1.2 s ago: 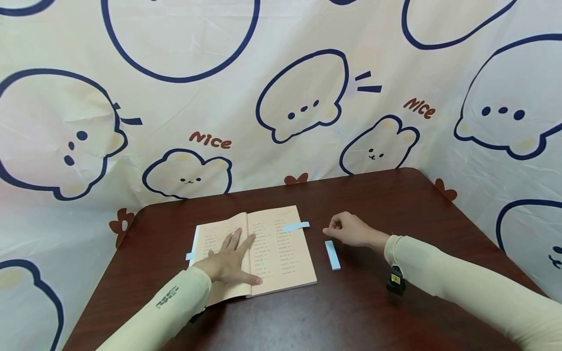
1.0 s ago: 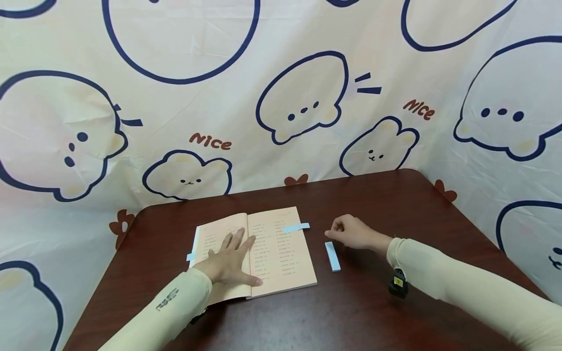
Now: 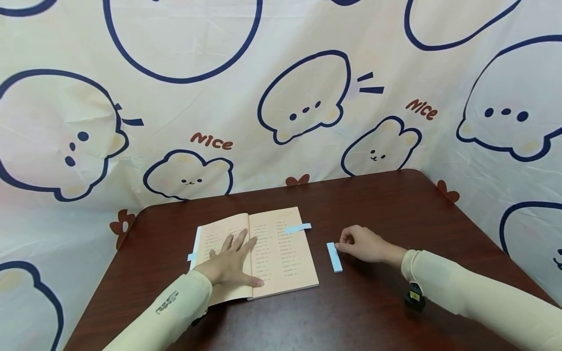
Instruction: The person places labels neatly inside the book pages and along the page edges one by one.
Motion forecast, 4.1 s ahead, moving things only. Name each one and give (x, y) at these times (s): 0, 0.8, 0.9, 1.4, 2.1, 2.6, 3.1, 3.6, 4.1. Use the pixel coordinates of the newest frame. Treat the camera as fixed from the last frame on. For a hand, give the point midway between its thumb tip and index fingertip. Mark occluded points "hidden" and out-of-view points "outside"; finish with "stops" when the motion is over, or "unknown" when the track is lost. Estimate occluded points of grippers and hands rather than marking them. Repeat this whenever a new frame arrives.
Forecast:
right hand: (334, 248) (334, 256) (335, 258) (331, 257) (328, 259) (327, 259) (327, 258) (325, 255) (325, 251)

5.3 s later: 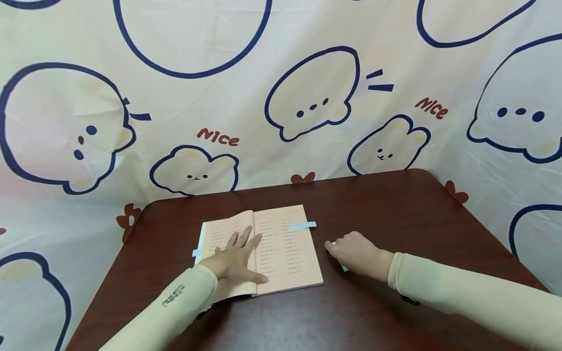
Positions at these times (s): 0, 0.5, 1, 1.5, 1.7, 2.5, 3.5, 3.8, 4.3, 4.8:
light blue sticky label pad: (344, 268) (344, 266) (342, 258) stops

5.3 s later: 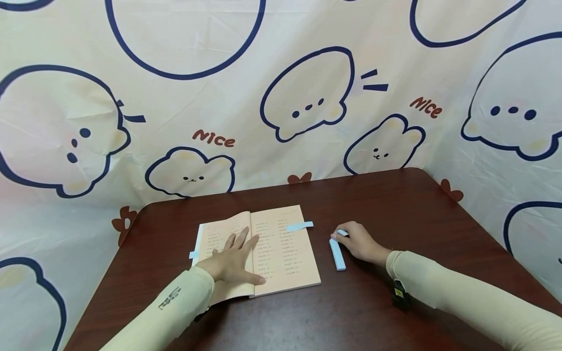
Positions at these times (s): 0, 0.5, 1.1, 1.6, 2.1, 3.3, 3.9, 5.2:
right hand: (326, 239) (325, 243) (327, 242) (325, 247) (325, 241) (324, 228) (328, 226) (326, 222)

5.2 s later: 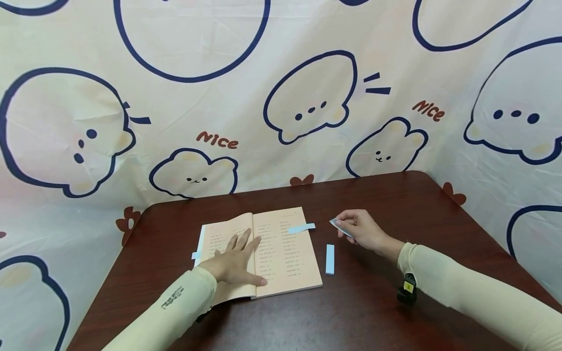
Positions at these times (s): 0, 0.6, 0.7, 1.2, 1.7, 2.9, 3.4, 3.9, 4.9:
light blue label strip: (340, 227) (332, 228) (330, 228) (326, 228) (321, 231) (304, 239) (300, 244) (296, 246) (295, 246)
right hand: (328, 224) (326, 229) (326, 228) (322, 229) (317, 232) (299, 240) (296, 244) (294, 247) (292, 249)

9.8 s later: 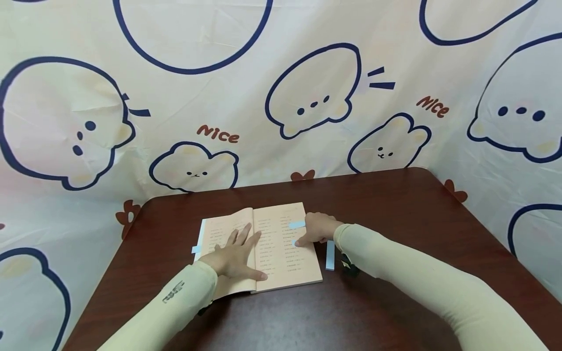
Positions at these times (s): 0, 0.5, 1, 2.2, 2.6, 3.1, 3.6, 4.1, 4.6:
right hand: (297, 240) (309, 239) (296, 237) (294, 239) (299, 239) (307, 238) (299, 242) (305, 242) (306, 242)

